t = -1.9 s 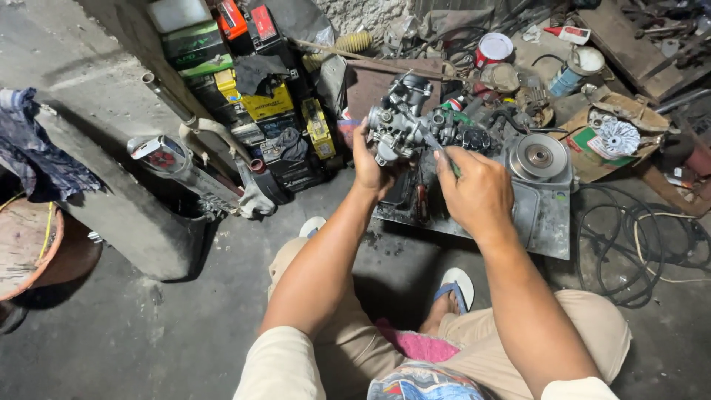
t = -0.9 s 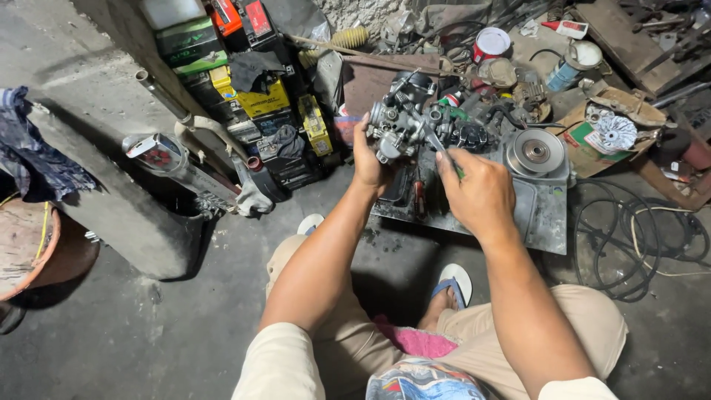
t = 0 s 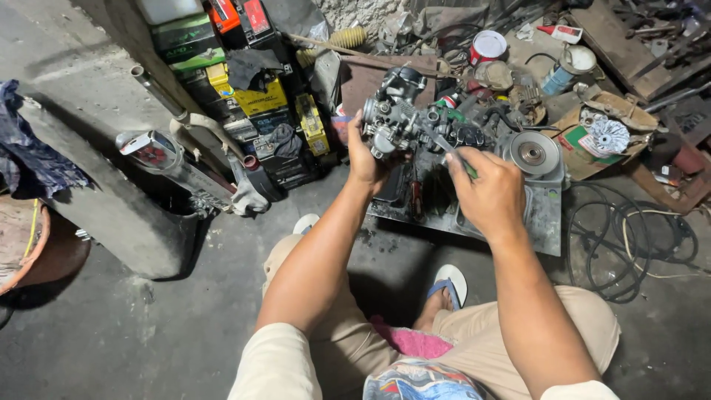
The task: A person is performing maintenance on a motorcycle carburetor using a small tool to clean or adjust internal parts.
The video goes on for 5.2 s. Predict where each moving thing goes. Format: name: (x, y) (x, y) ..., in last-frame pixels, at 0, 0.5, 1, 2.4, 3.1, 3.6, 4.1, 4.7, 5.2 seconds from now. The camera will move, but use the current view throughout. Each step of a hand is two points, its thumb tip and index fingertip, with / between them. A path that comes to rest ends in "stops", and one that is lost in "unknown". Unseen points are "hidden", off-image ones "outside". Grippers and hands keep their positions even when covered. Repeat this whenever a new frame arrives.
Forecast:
silver carburetor with black cap: (392, 114) (389, 113) (399, 113) (397, 158) (386, 141) (381, 148) (384, 141) (365, 133) (364, 136)
green-handled toothbrush: (449, 149) (435, 158) (438, 162) (426, 199) (462, 164) (403, 206) (417, 199) (433, 175) (428, 182)
left hand: (359, 105)/(391, 110) (357, 104)/(384, 106) (368, 100)/(392, 101) (366, 148)/(396, 145) (358, 135)/(382, 136) (351, 137)/(377, 138) (364, 146)/(360, 130) (355, 139)/(344, 124) (354, 140)/(344, 129)
right hand: (452, 157)/(454, 155) (438, 170)/(439, 167) (444, 171)/(442, 173) (438, 219)/(441, 214) (470, 186)/(469, 185) (404, 218)/(413, 220) (413, 211)/(421, 211) (450, 189)/(449, 190) (448, 195)/(448, 193)

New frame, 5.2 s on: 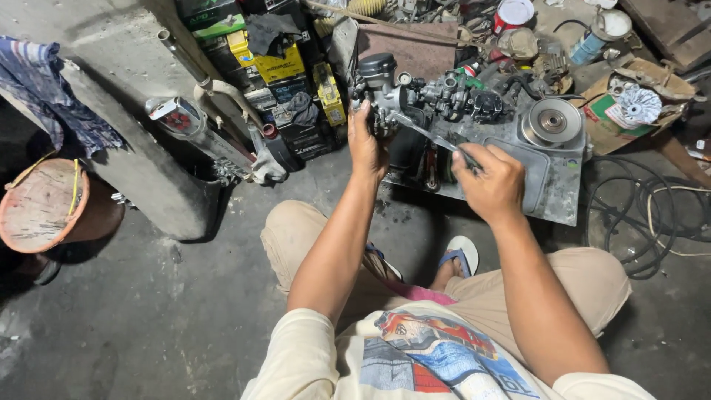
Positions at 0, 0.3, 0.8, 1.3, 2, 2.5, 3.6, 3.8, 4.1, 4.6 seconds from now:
silver carburetor with black cap: (379, 98) (380, 99) (386, 100) (391, 102) (395, 99) stops
green-handled toothbrush: (440, 141) (441, 143) (442, 138) (433, 140) (426, 145) (433, 136) (425, 149) (431, 133) (436, 144) (438, 131)
left hand: (369, 101)/(360, 91) (368, 102)/(359, 93) (371, 96)/(369, 88) (368, 98)/(379, 92) (369, 92)/(390, 93) (375, 94)/(393, 91) (374, 100)/(380, 93) (379, 97)/(378, 90) (375, 101)/(369, 94) (379, 96)/(368, 93)
right hand: (459, 154)/(460, 151) (459, 160)/(458, 161) (463, 152)/(462, 153) (445, 154)/(448, 151) (442, 159)/(439, 170) (449, 154)/(441, 163) (439, 167)/(435, 174) (443, 149)/(446, 148) (449, 159)/(446, 160) (450, 150)/(453, 147)

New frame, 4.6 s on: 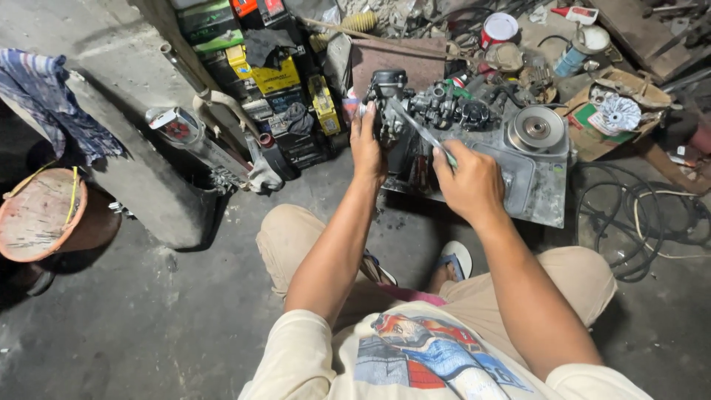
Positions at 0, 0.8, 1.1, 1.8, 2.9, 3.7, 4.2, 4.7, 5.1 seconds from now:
silver carburetor with black cap: (389, 110) (397, 104) (395, 106) (395, 104) (403, 107) (406, 114) (411, 113) stops
green-handled toothbrush: (427, 134) (429, 142) (425, 147) (425, 145) (431, 151) (433, 127) (426, 126) (451, 136) (447, 132)
left hand: (370, 103)/(361, 102) (372, 101)/(370, 93) (373, 104)/(375, 97) (373, 102)/(374, 96) (389, 105)/(374, 99) (401, 110)/(380, 105) (407, 112)/(384, 102) (410, 107)/(383, 99) (417, 113)/(383, 98)
right hand: (438, 152)/(441, 150) (442, 161)/(442, 154) (443, 160)/(432, 174) (436, 162)/(438, 157) (436, 159)/(436, 154) (443, 143)/(441, 137) (435, 143)/(434, 137) (461, 151)/(464, 149) (457, 147)/(461, 146)

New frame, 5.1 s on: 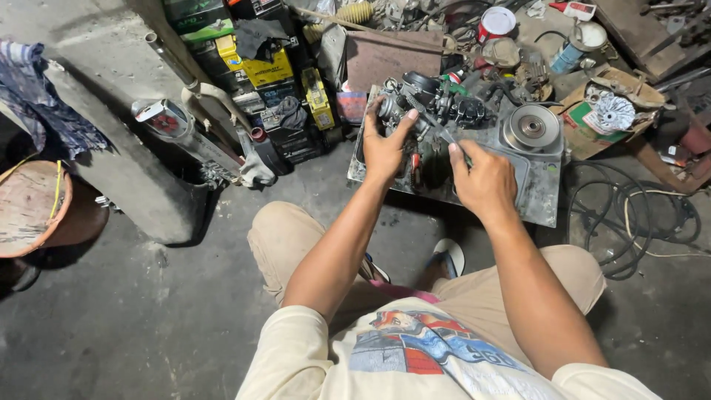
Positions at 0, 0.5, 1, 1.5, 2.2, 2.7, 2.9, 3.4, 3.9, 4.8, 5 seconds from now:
silver carburetor with black cap: (409, 109) (402, 111) (405, 110) (405, 112) (396, 115) (399, 116) (396, 115) (394, 110) (397, 111) (389, 106) (390, 107)
green-handled toothbrush: (443, 132) (446, 137) (441, 133) (441, 136) (436, 139) (430, 137) (427, 136) (431, 141) (439, 139) (431, 146) (429, 134)
left hand: (413, 113)/(379, 95) (397, 108)/(373, 100) (404, 113)/(374, 95) (401, 114)/(376, 101) (391, 111)/(369, 103) (396, 111)/(372, 105) (398, 110)/(374, 102) (385, 107)/(365, 101) (387, 107)/(365, 101) (380, 99)/(360, 94) (386, 100)/(364, 96)
right hand: (454, 148)/(457, 147) (454, 147)/(457, 145) (453, 148)/(457, 144) (449, 147)/(455, 142) (443, 153)/(448, 146) (440, 154)/(444, 146) (436, 152)/(440, 144) (439, 156)/(443, 148) (450, 153)/(454, 145) (438, 159)/(441, 150) (437, 153)/(441, 145)

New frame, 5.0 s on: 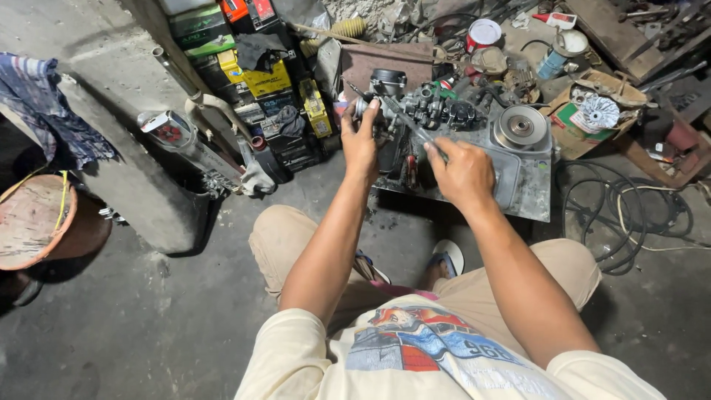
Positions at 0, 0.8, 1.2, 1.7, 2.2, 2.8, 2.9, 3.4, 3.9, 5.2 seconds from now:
green-handled toothbrush: (421, 132) (419, 130) (422, 132) (423, 143) (421, 149) (423, 144) (419, 140) (421, 144) (421, 149) (423, 158)
right hand: (430, 150)/(433, 142) (426, 144)/(430, 140) (430, 146)/(432, 139) (429, 156)/(432, 149) (431, 161)/(430, 156) (425, 155)/(428, 150) (424, 152)/(426, 147) (425, 156)/(429, 150) (425, 165)/(427, 159) (425, 172)/(427, 165)

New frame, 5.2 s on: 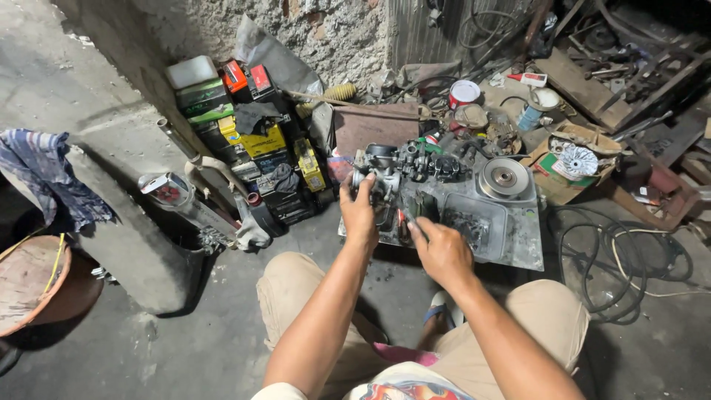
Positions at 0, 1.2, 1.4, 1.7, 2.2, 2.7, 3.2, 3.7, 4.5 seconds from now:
silver carburetor with black cap: (379, 178) (374, 177) (376, 175) (380, 174) (367, 167) (380, 148) (386, 151) (382, 153) (376, 155)
green-handled toothbrush: (410, 216) (408, 208) (411, 213) (417, 213) (403, 194) (413, 165) (413, 162) (404, 162) (409, 167)
left hand: (373, 173)/(354, 170) (366, 176)/(350, 179) (366, 176)/(352, 180) (369, 175)/(355, 182) (358, 167)/(344, 176) (368, 135)/(355, 144) (374, 139)/(361, 145) (371, 142)/(359, 150) (368, 145)/(354, 151)
right hand: (412, 229)/(415, 222) (412, 222)/(414, 215) (416, 225)/(419, 219) (423, 225)/(427, 220) (408, 205)/(412, 200) (426, 181)/(430, 178) (424, 175)/(428, 172) (414, 177)/(417, 172) (425, 182)/(424, 172)

